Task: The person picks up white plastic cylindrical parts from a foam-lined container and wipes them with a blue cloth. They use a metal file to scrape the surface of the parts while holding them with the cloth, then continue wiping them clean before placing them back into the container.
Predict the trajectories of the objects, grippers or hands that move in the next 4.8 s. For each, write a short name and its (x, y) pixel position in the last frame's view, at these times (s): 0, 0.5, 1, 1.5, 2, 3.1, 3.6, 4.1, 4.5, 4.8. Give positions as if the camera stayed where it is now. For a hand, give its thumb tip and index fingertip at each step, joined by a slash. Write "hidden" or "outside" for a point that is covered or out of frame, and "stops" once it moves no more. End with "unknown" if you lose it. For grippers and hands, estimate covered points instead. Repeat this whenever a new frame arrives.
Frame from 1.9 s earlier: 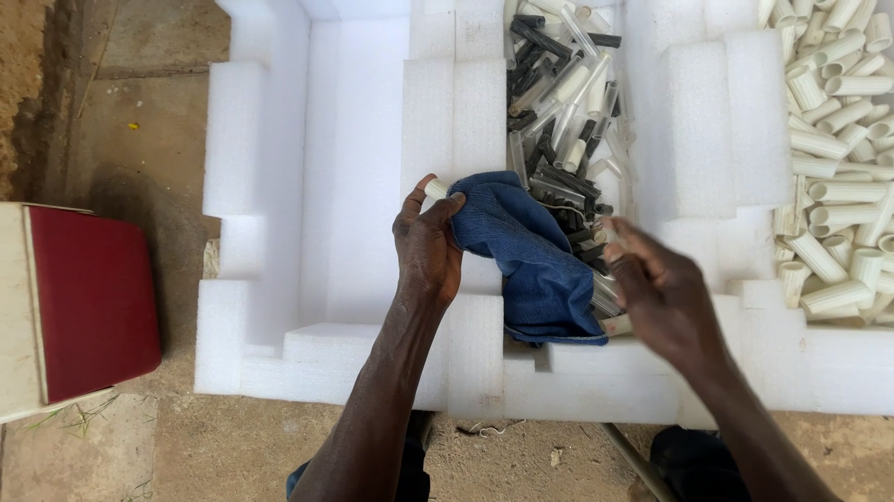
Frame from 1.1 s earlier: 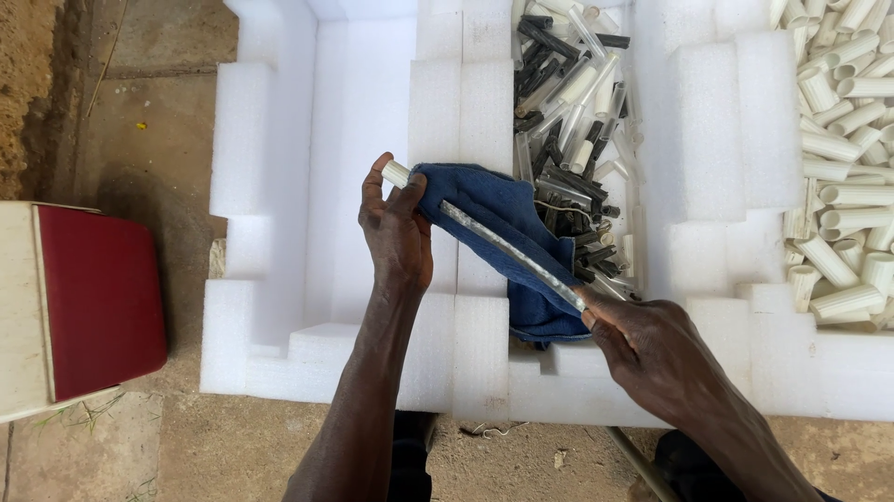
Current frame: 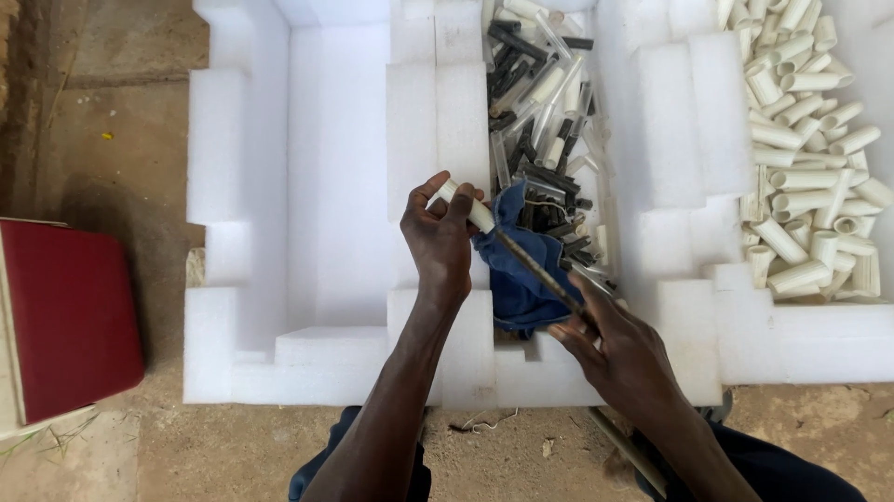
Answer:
blue cloth: (525, 268) (511, 249) (513, 268) (522, 267) (512, 262) (512, 268) (508, 273) (513, 271) (505, 262) (511, 276)
flat metal hacksaw blade: (570, 303) (566, 305) (540, 328) (547, 340) (554, 313) (581, 317) (545, 329) (548, 345) (557, 323) (546, 350)
long white ribbed plastic tube: (467, 205) (438, 235) (457, 236) (462, 237) (453, 243) (462, 239) (466, 242) (466, 245) (456, 248) (464, 243)
left hand: (467, 186)/(450, 177) (424, 197)/(428, 179) (456, 173)/(470, 154) (457, 174)/(473, 157) (443, 183)/(456, 167) (458, 192)/(465, 182) (467, 176)/(490, 154) (467, 182)/(488, 163) (454, 193)/(458, 188) (467, 181)/(489, 159)
right hand: (556, 330)/(571, 271) (513, 284)/(505, 268) (518, 301)/(508, 297) (521, 303)/(505, 304) (512, 294)/(511, 289) (523, 285)/(522, 285) (514, 304)/(514, 315) (516, 305)/(499, 308) (510, 295)/(510, 304) (512, 302)/(503, 310)

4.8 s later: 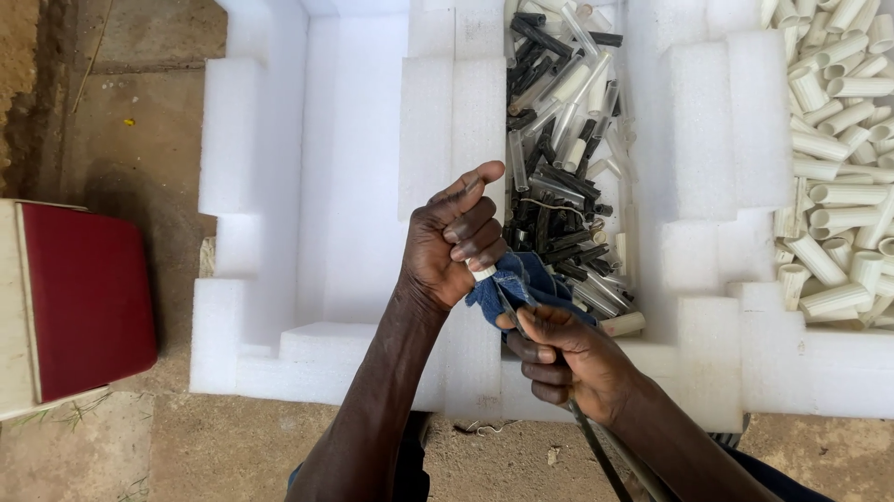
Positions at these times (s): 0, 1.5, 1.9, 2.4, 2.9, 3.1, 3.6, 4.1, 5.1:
blue cloth: (520, 289) (538, 270) (540, 279) (537, 278) (543, 267) (567, 261) (560, 262) (564, 269) (558, 296)
flat metal hacksaw blade: (552, 371) (604, 311) (629, 299) (631, 288) stops
long white ribbed plastic tube: (472, 252) (496, 225) (531, 258) (576, 302) hidden hidden hidden hidden hidden
left hand: (479, 188)/(503, 166) (537, 218)/(505, 217) (524, 240)/(512, 235) (623, 317)/(630, 314) (535, 230)/(548, 216) (543, 229)/(557, 234) (529, 212)/(550, 204) (596, 251)/(575, 196) (564, 265)/(561, 251)
right hand: (520, 315)/(510, 323) (581, 265)/(570, 263) (597, 262)/(627, 236) (580, 260)/(571, 251) (539, 316)/(552, 262) (555, 283)/(546, 257) (551, 288)/(544, 285) (563, 293)/(558, 305) (568, 253)/(548, 261)

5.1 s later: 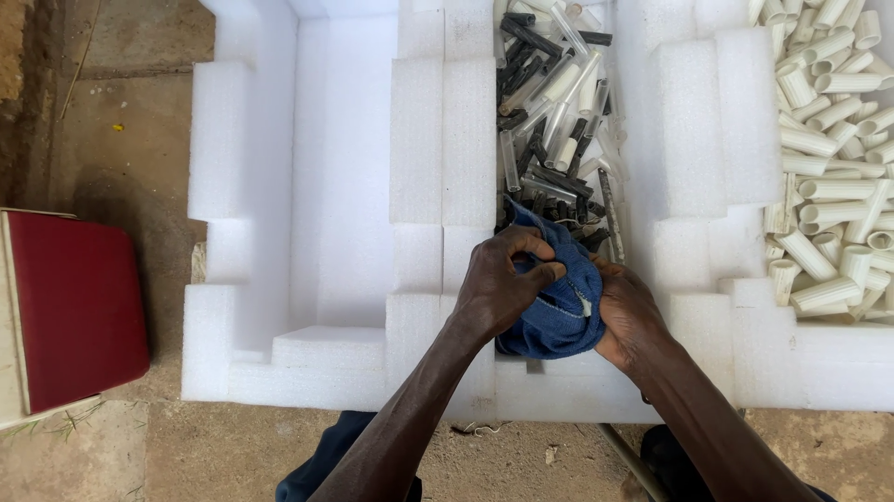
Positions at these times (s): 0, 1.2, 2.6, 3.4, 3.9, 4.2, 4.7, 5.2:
blue cloth: (553, 296) (550, 300) (552, 300) (574, 295) (545, 308) (536, 301) (519, 294) (516, 296)
long white ribbed plastic tube: hidden hidden (555, 258) (570, 289) (611, 215) (853, 125) hidden hidden
left hand: (559, 265)/(556, 251) (540, 259)/(544, 248) (562, 259)/(560, 247) (586, 270)/(579, 314) (617, 217)/(617, 205) (662, 100)/(659, 77) (563, 159)/(563, 154) (539, 154)/(543, 151)
right hand: (563, 252)/(543, 261) (557, 249)/(545, 264) (573, 250)/(557, 257) (597, 237)/(585, 268) (512, 283)/(520, 297) (520, 292)/(524, 307) (512, 276)/(520, 267) (514, 275)/(520, 267)

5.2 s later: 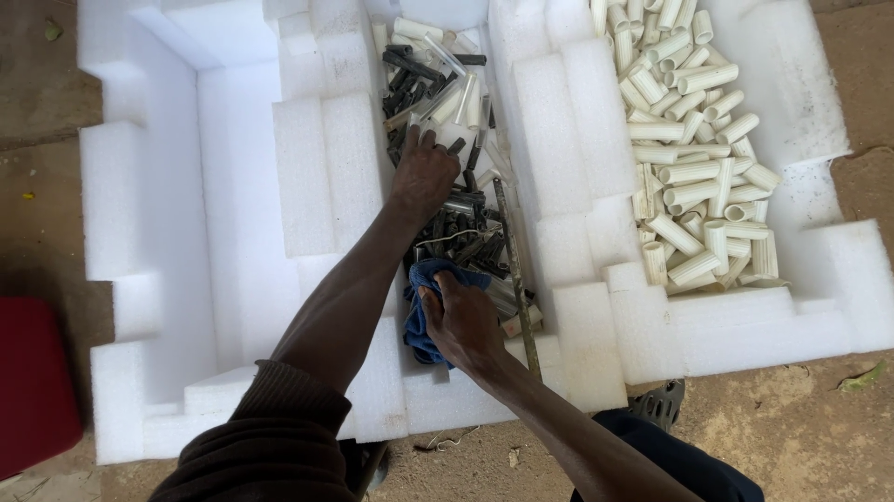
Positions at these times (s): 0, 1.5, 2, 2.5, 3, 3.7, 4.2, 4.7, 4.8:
blue cloth: (430, 310) (421, 263) (426, 302) (437, 289) (462, 288) (441, 301) (442, 303) (441, 307) (445, 301)
short white plastic tube: hidden (398, 274) (412, 270) (426, 267) (440, 264) (432, 252) (426, 242) (417, 249) (400, 246)
left hand: (441, 170)/(444, 167) (399, 221)/(412, 225) (380, 222)/(394, 203) (375, 220)/(392, 202) (414, 224)/(453, 220) (398, 213)/(419, 203) (410, 228)/(435, 224) (412, 234)/(428, 225) (398, 228)/(418, 219)
right hand: (422, 289)/(433, 281) (421, 281)/(423, 246) (431, 269)/(422, 236) (440, 259)/(444, 250) (490, 240)/(478, 239) (418, 265)/(425, 244) (438, 237)/(452, 241) (449, 236)/(447, 258) (464, 230)/(459, 255)

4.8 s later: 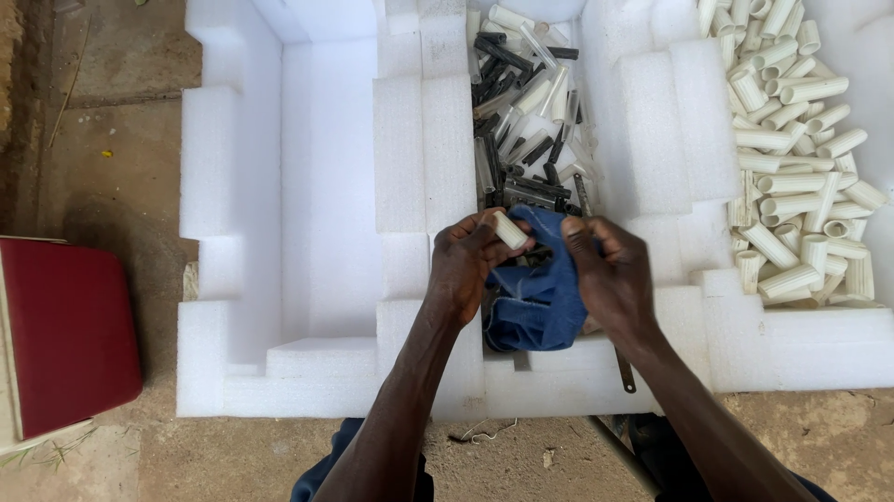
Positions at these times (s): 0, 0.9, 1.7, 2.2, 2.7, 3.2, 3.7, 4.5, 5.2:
blue cloth: (539, 290) (495, 288) (509, 305) (496, 294) (498, 295) (515, 281) (524, 292) (544, 299) (545, 299)
short white plastic tube: (508, 230) hidden hidden (497, 251) (496, 256) (496, 261) (505, 267) (542, 242) (534, 244)
left hand: (497, 214)/(512, 206) (461, 213)/(520, 215) (498, 219)/(502, 194) (471, 211)/(514, 234) (466, 205)/(530, 229) (484, 206)/(536, 221) (495, 220)/(530, 219) (549, 244)/(541, 209) (543, 271)/(529, 222)
right hand: (569, 220)/(556, 246) (493, 268)/(490, 239) (508, 252)/(498, 229) (491, 262)/(485, 232) (500, 263)/(487, 237) (516, 252)/(517, 237) (525, 245)/(522, 241) (549, 230)/(535, 246) (544, 236)/(544, 229)

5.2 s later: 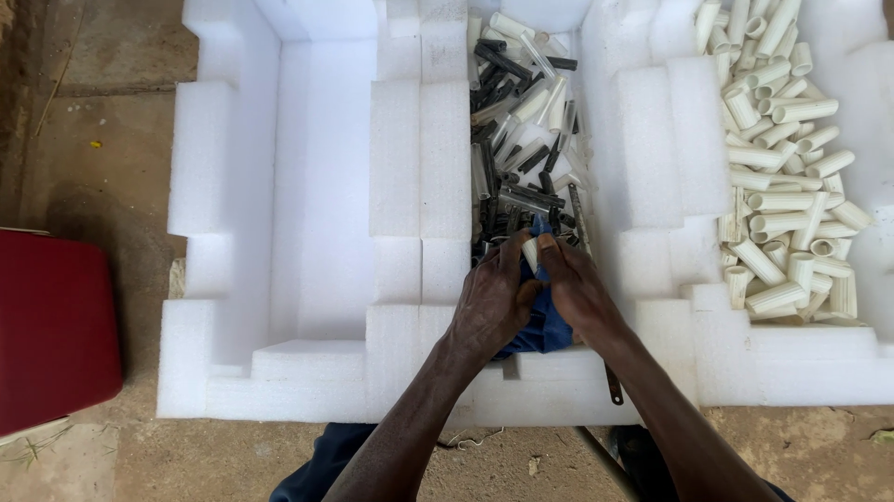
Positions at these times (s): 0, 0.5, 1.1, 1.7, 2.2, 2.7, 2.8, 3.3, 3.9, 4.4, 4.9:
blue cloth: (541, 307) (527, 297) (541, 298) (533, 303) (521, 285) (528, 305) (531, 304) (540, 305) (528, 306) (505, 321) (529, 325)
short white plastic tube: (531, 252) (516, 254) (547, 258) (546, 254) (535, 250) (524, 245) (520, 246) (542, 259) (519, 245) (490, 234) (507, 252)
left hand: (539, 279)/(527, 230) (526, 275)/(511, 230) (563, 272)/(546, 228) (558, 268)/(543, 227) (521, 282)/(521, 242) (538, 260)/(518, 222) (532, 264)/(515, 228) (560, 271)/(543, 229) (533, 264)/(513, 222) (492, 233)/(494, 211) (507, 253)/(504, 226)
right hand: (542, 244)/(541, 237) (511, 249)/(526, 223) (557, 223)/(528, 241) (557, 225)/(531, 240) (526, 256)/(523, 244) (541, 241)/(524, 263) (538, 252)/(528, 253) (548, 239)/(537, 257) (540, 250)/(535, 284) (497, 299)/(506, 269) (471, 322)/(469, 285)

